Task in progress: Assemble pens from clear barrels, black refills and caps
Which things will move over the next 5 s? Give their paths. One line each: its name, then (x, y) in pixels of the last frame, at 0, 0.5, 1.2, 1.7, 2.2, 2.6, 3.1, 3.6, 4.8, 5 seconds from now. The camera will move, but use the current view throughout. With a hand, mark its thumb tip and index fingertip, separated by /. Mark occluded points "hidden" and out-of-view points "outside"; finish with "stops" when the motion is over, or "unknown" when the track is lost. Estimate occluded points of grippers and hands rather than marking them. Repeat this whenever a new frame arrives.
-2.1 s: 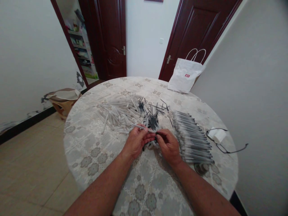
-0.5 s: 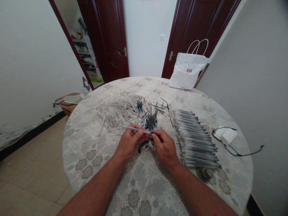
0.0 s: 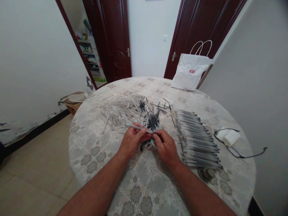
clear pen barrel: (141, 129) (140, 129) (142, 130) (141, 130) (142, 130) (143, 130) (143, 131) (144, 131) (156, 124) (157, 122)
left hand: (147, 130)/(142, 129) (147, 130)/(143, 131) (149, 132)/(145, 132) (148, 132)/(144, 131) (148, 132)/(145, 131) (149, 132)/(147, 132) (150, 133)/(148, 132) (151, 133)/(149, 133) (155, 146)/(158, 145) (153, 138)/(155, 135)
right hand: (155, 136)/(153, 136) (156, 137)/(153, 137) (156, 135)/(154, 141) (157, 137)/(155, 140) (157, 136)/(155, 141) (156, 136)/(154, 142) (158, 133)/(156, 143) (160, 132)/(157, 141) (170, 130)/(167, 127) (172, 128)/(169, 126)

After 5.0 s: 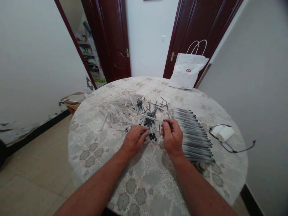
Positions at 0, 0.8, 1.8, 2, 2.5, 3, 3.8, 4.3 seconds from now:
clear pen barrel: (152, 118) (145, 124) (141, 126) (141, 125) (142, 125) (162, 120) (179, 112) hidden
clear pen cap: hidden (131, 120) (132, 121) (133, 120) (135, 121) (154, 117) hidden hidden
left hand: (147, 134)/(149, 131) (129, 119)/(128, 120) (132, 119)/(130, 119) (132, 119)/(131, 119) (134, 119)/(133, 119) (135, 120)/(136, 123) (132, 121)/(132, 121) (133, 126)/(134, 124)
right hand: (165, 124)/(163, 122) (158, 128)/(156, 127) (151, 129)/(151, 131) (151, 128)/(152, 132) (151, 127)/(151, 132) (169, 124)/(168, 123) (184, 116)/(182, 114) (139, 140)/(143, 138)

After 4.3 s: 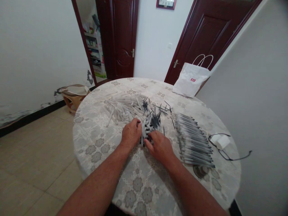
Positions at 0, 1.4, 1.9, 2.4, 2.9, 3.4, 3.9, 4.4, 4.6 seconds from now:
clear pen barrel: hidden hidden hidden (142, 121) (141, 120) (139, 119) (139, 120) (150, 128) (143, 121)
black pen refill: hidden hidden hidden hidden (163, 131) (153, 129) (153, 128) hidden hidden
left hand: (140, 125)/(142, 123) (143, 125)/(145, 125) (145, 125)/(145, 125) (144, 119)/(143, 121) (143, 118)/(141, 119) (141, 117)/(139, 120) (143, 118)/(141, 120) (155, 130)/(153, 130) (143, 120)/(143, 121)
right hand: (146, 139)/(149, 138) (147, 137)/(150, 137) (151, 134)/(153, 135) (167, 129)/(166, 126) (166, 136)/(167, 137) (159, 134)/(158, 135) (159, 134)/(157, 135) (162, 130)/(156, 128) (170, 127)/(166, 127)

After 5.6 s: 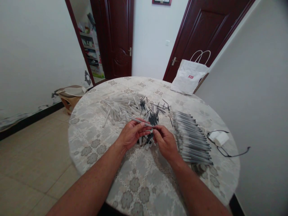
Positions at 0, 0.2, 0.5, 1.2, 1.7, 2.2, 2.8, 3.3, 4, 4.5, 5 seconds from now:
left hand: (145, 123)/(144, 122) (146, 124)/(145, 123) (147, 125)/(147, 124) (148, 126)/(147, 125) stops
right hand: (155, 131)/(153, 129) (156, 130)/(155, 127) (154, 130)/(155, 129) (155, 131)/(154, 129) (155, 132)/(155, 129) (156, 131)/(155, 138) (155, 132)/(154, 138) (156, 131)/(154, 138) (156, 131)/(154, 137) (155, 131)/(154, 134) (155, 132)/(154, 131)

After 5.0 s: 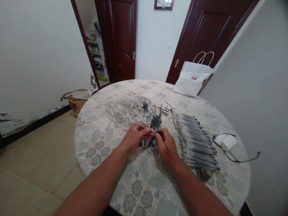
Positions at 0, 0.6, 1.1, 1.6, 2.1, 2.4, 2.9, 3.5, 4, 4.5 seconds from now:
clear pen barrel: (145, 127) (146, 127) (148, 127) (147, 126) (158, 120) (157, 120) (156, 122) (152, 123) (150, 126) (149, 127)
clear pen cap: hidden hidden hidden hidden hidden hidden hidden (137, 114) (138, 119) (140, 121)
left hand: (151, 129)/(149, 129) (151, 129)/(149, 128) (151, 127)/(148, 127) (148, 125)/(146, 126) (134, 135)/(140, 133) (135, 139)/(139, 137) (137, 137)/(139, 138) (136, 115)/(135, 113) (137, 119)/(136, 117) (139, 119)/(138, 118)
right hand: (157, 135)/(157, 134) (157, 135)/(156, 134) (161, 131)/(159, 140) (159, 133)/(157, 135) (167, 130)/(165, 128) (166, 130)/(164, 129) (164, 131)/(162, 130) (162, 133)/(160, 132) (159, 134)/(158, 134) (157, 135)/(156, 134)

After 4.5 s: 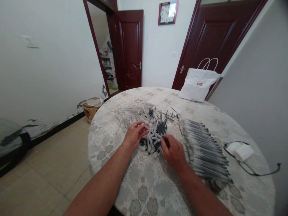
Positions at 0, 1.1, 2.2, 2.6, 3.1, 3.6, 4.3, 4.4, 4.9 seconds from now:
clear pen barrel: (154, 133) (154, 133) (192, 122) hidden hidden hidden hidden hidden hidden
left hand: (145, 124)/(144, 124) (146, 124)/(144, 124) (150, 131)/(150, 132) (149, 131)/(149, 131) (147, 130)/(148, 131) (150, 128)/(150, 130) (146, 124)/(146, 126) (146, 124)/(145, 126) (148, 125)/(145, 126)
right hand: (162, 140)/(161, 139) (159, 139)/(160, 143) (199, 125)/(198, 125) (200, 125)/(197, 125) (158, 136)/(154, 132) (155, 139)/(151, 135) (168, 136)/(170, 134) (167, 138)/(169, 136) (168, 139)/(167, 140)

